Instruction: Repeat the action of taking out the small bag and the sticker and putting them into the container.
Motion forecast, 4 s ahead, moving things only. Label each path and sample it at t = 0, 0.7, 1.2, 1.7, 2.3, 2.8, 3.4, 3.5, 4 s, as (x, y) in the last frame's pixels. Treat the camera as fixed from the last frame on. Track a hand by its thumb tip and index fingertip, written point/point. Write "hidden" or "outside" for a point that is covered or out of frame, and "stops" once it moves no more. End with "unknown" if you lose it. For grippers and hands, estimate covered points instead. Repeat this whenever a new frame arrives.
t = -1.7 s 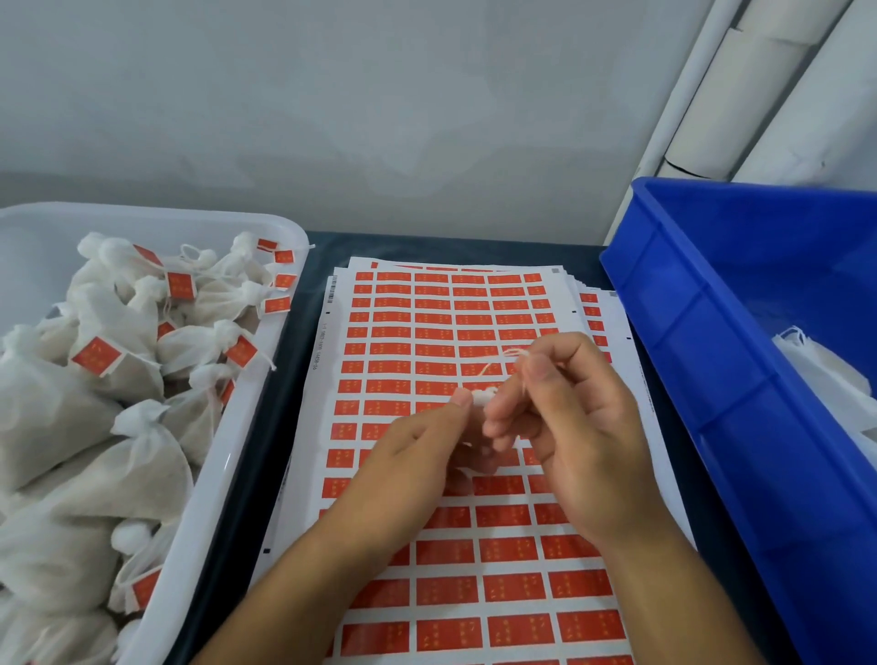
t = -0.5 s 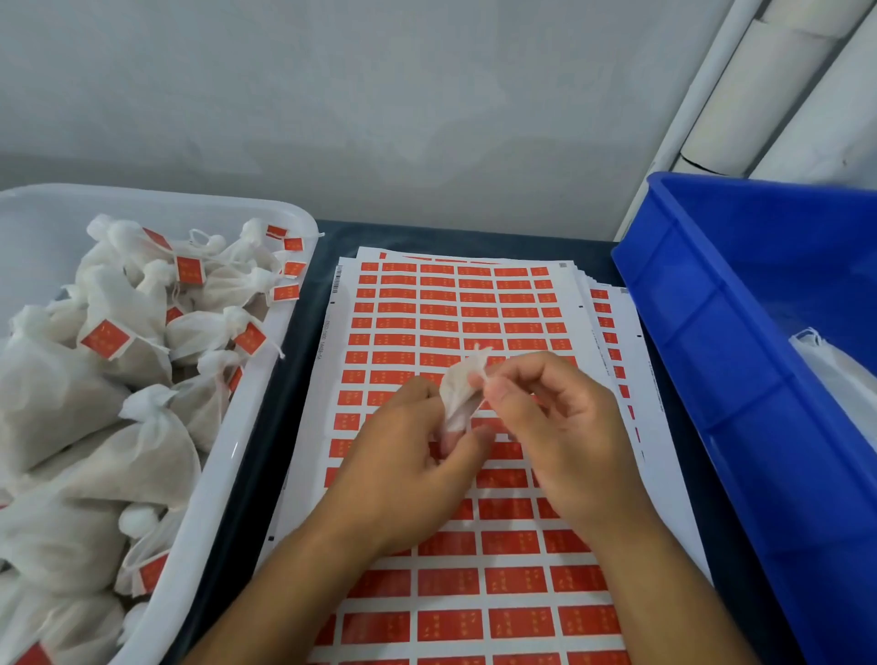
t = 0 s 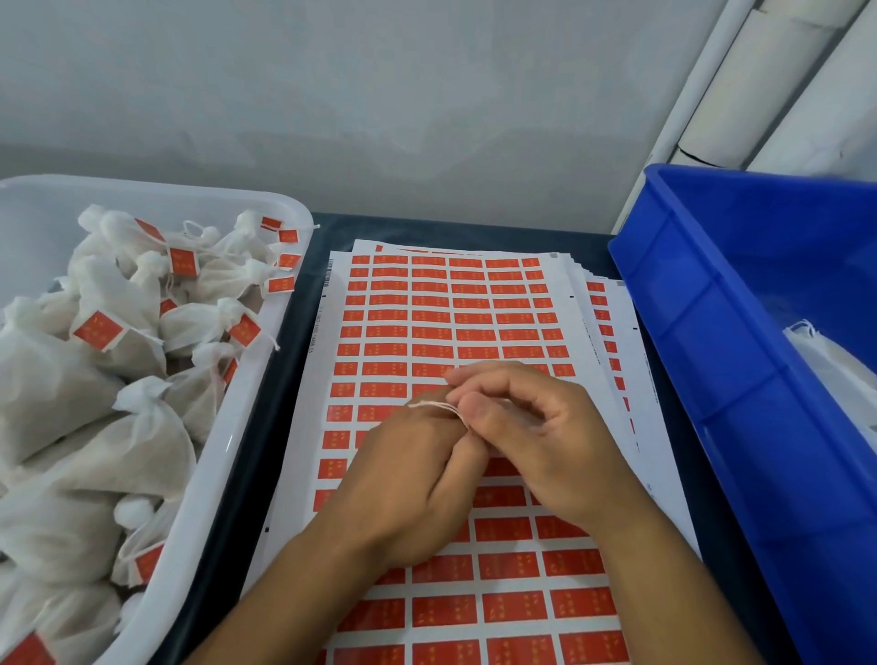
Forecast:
small white drawstring bag: (464, 401) (470, 417) (495, 411) (508, 402) (511, 411) (506, 414) (494, 419) (495, 425) (497, 415)
left hand: (484, 410)/(520, 442) (432, 370)/(464, 418) (444, 377)/(484, 403) (486, 405)/(504, 401) (471, 398)/(495, 413) (489, 397)/(494, 395) (466, 381)/(476, 393) (469, 385)/(479, 395) (467, 382)/(483, 401)
right hand: (467, 395)/(446, 389) (450, 418)/(438, 395) (464, 414)/(454, 378) (488, 391)/(478, 378) (494, 386)/(478, 377) (495, 371)/(483, 363) (491, 367)/(462, 366) stops

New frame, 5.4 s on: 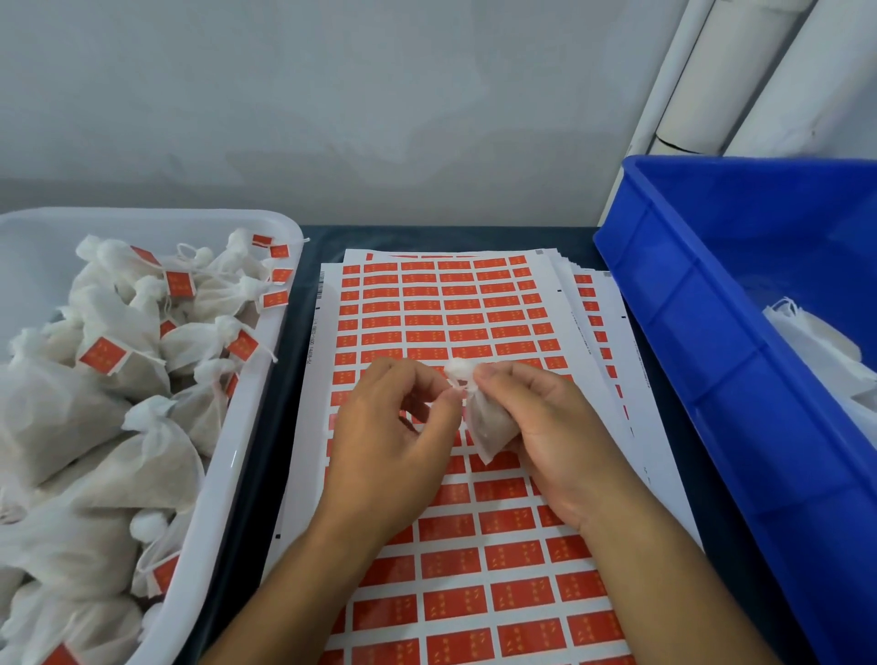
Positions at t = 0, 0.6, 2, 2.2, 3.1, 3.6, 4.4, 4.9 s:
small white drawstring bag: (486, 414) (481, 409) (545, 381) (523, 389) (504, 372) (513, 366) stops
sheet of red stickers: (458, 426) (458, 426) (458, 426) (458, 426) (481, 380) (493, 381) stops
small red sticker: hidden hidden outside outside (347, 626) (385, 610) (396, 622) (406, 617)
left hand: (448, 388)/(454, 406) (403, 377)/(410, 394) (369, 609)/(341, 532) outside/(299, 653) (344, 600)/(314, 551) (373, 629)/(365, 560) (388, 630)/(382, 575) (392, 643)/(381, 592)
right hand: (473, 365)/(455, 376) (447, 382)/(434, 362) (513, 361)/(532, 357) (496, 379)/(512, 356) (481, 395)/(484, 365) (379, 660)/(391, 598) (398, 628)/(400, 631) (404, 622)/(410, 631)

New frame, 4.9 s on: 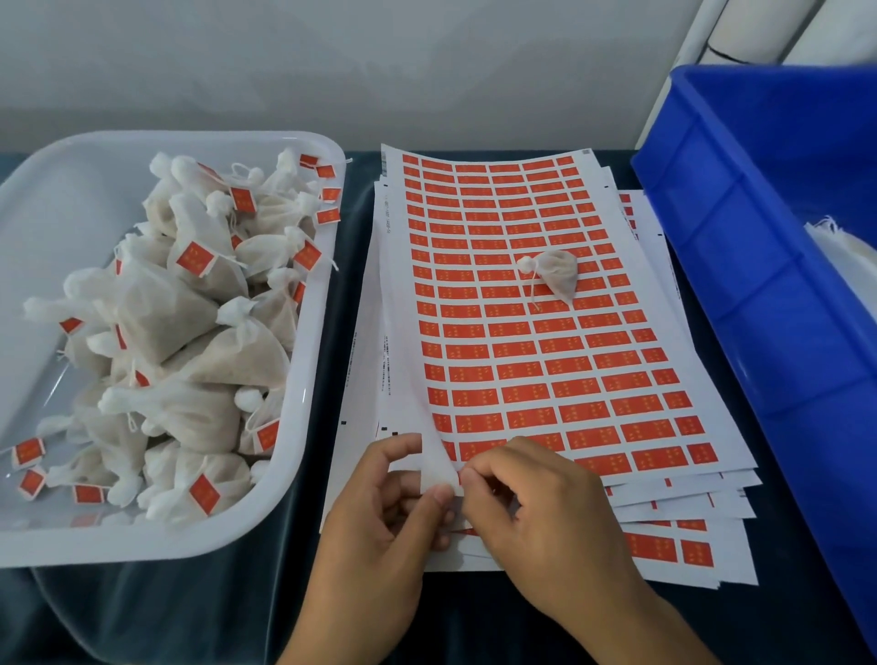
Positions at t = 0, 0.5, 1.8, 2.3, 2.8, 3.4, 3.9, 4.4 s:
small white drawstring bag: (554, 273) (554, 273) (549, 283) (510, 268) (526, 343) (528, 357) (533, 358) (516, 347)
small red sticker: (460, 473) (482, 459) (605, 247) (594, 250) (534, 286) (501, 316) (501, 313) (521, 289)
left hand: (449, 493)/(442, 450) (431, 496)/(415, 418) (538, 265)/(507, 247) (532, 262)/(495, 227) (513, 315)/(535, 272) (507, 308)/(539, 279) (519, 306)/(513, 237) (534, 310)/(517, 240)
right hand: (460, 475)/(461, 486) (493, 437)/(487, 459) (612, 255)/(624, 244) (606, 254)/(612, 244) (555, 279)/(555, 261) (518, 311)/(547, 304) (521, 306)/(512, 292) (549, 279)/(539, 273)

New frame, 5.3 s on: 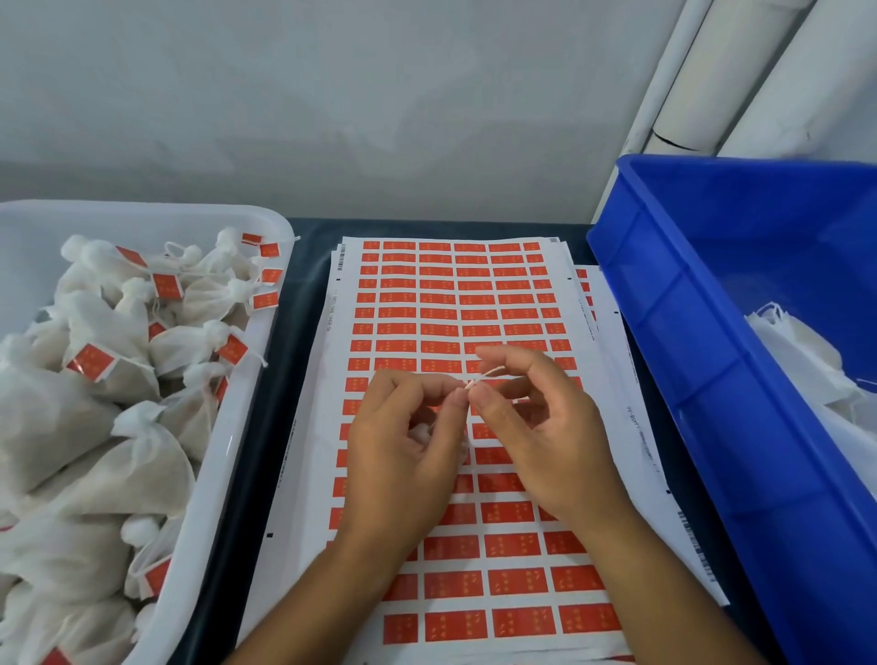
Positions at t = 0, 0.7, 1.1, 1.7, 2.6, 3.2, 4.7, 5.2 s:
small white drawstring bag: (436, 436) (408, 360) (65, 244) (150, 260) stops
small white drawstring bag: hidden hidden hidden hidden hidden hidden (420, 383) (441, 415)
small red sticker: (463, 391) hidden hidden (187, 257) stops
left hand: (461, 389)/(465, 394) (483, 400)/(438, 350) unknown
right hand: (475, 385)/(477, 357) (387, 262)/(388, 266) (87, 79)/(92, 114) (210, 180)/(216, 123) (714, 307)/(723, 299) (731, 316)/(733, 325) (452, 329)/(426, 322) (449, 346)/(441, 348)

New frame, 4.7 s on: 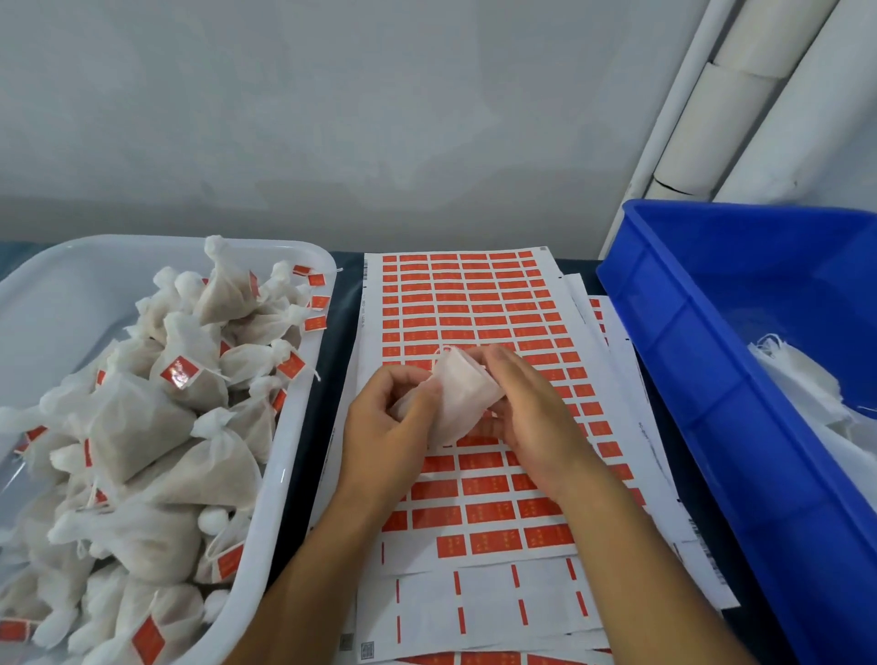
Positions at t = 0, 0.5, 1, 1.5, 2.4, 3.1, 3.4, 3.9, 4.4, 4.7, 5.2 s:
small white drawstring bag: (452, 398) (472, 427) (471, 431) (477, 415) (409, 384) (463, 413) (503, 423) (478, 446) (468, 438) (472, 432) (489, 418)
left hand: (435, 381)/(433, 380) (456, 392)/(459, 398) (517, 446)/(482, 419) (499, 430)/(492, 389) (413, 382)/(453, 397) (493, 437)/(479, 468) (489, 422)/(525, 429) (452, 393)/(479, 452) (422, 381)/(462, 402) (465, 447)/(477, 445) (474, 407)/(466, 460)
right hand: (483, 349)/(458, 344) (479, 365)/(472, 367) (548, 326)/(529, 329) (545, 326)/(522, 321) (451, 422)/(432, 419) (461, 417)/(445, 415) (467, 414)/(449, 404) (472, 427)/(466, 419) (456, 450)/(439, 405) (463, 437)/(447, 400) (480, 410)/(462, 396)

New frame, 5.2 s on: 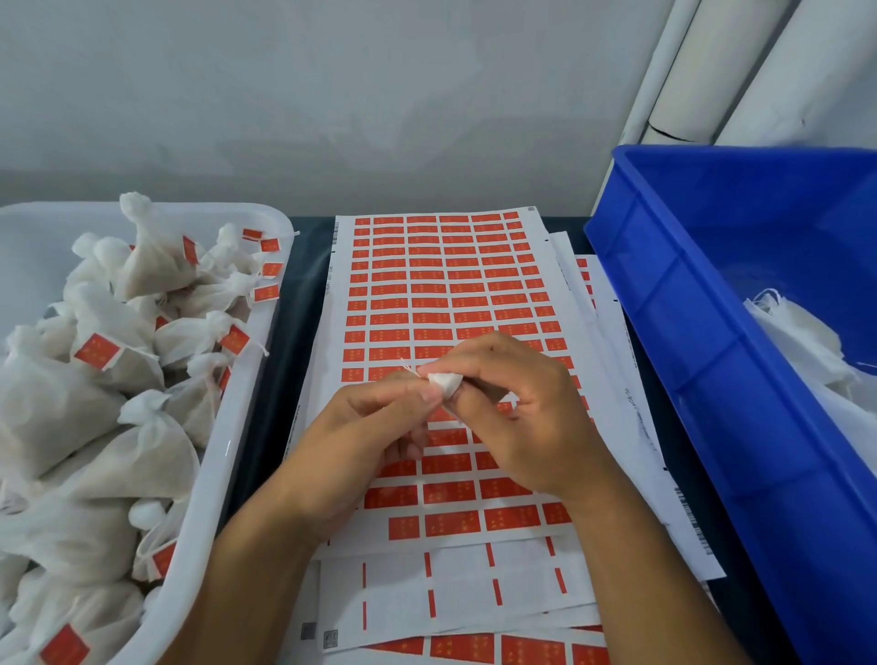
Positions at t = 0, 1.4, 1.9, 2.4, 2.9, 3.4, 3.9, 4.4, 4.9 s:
small white drawstring bag: (456, 391) (454, 398) (457, 409) (457, 402) (453, 417) (466, 390) (476, 365) (445, 380) (462, 379)
left hand: (437, 379)/(433, 437) (431, 368)/(436, 376) (436, 372)/(433, 377) (435, 362)/(437, 373) (381, 341)/(383, 357) (370, 338)/(371, 350) (380, 435)/(348, 384) (376, 520)/(326, 443) (395, 529)/(374, 466)
right hand: (447, 383)/(428, 367) (448, 355)/(427, 374) (449, 361)/(419, 369) (445, 356)/(426, 372) (411, 397)/(438, 376) (433, 382)/(466, 382) (471, 342)/(488, 349) (437, 367)/(459, 370) (405, 520)/(421, 509)

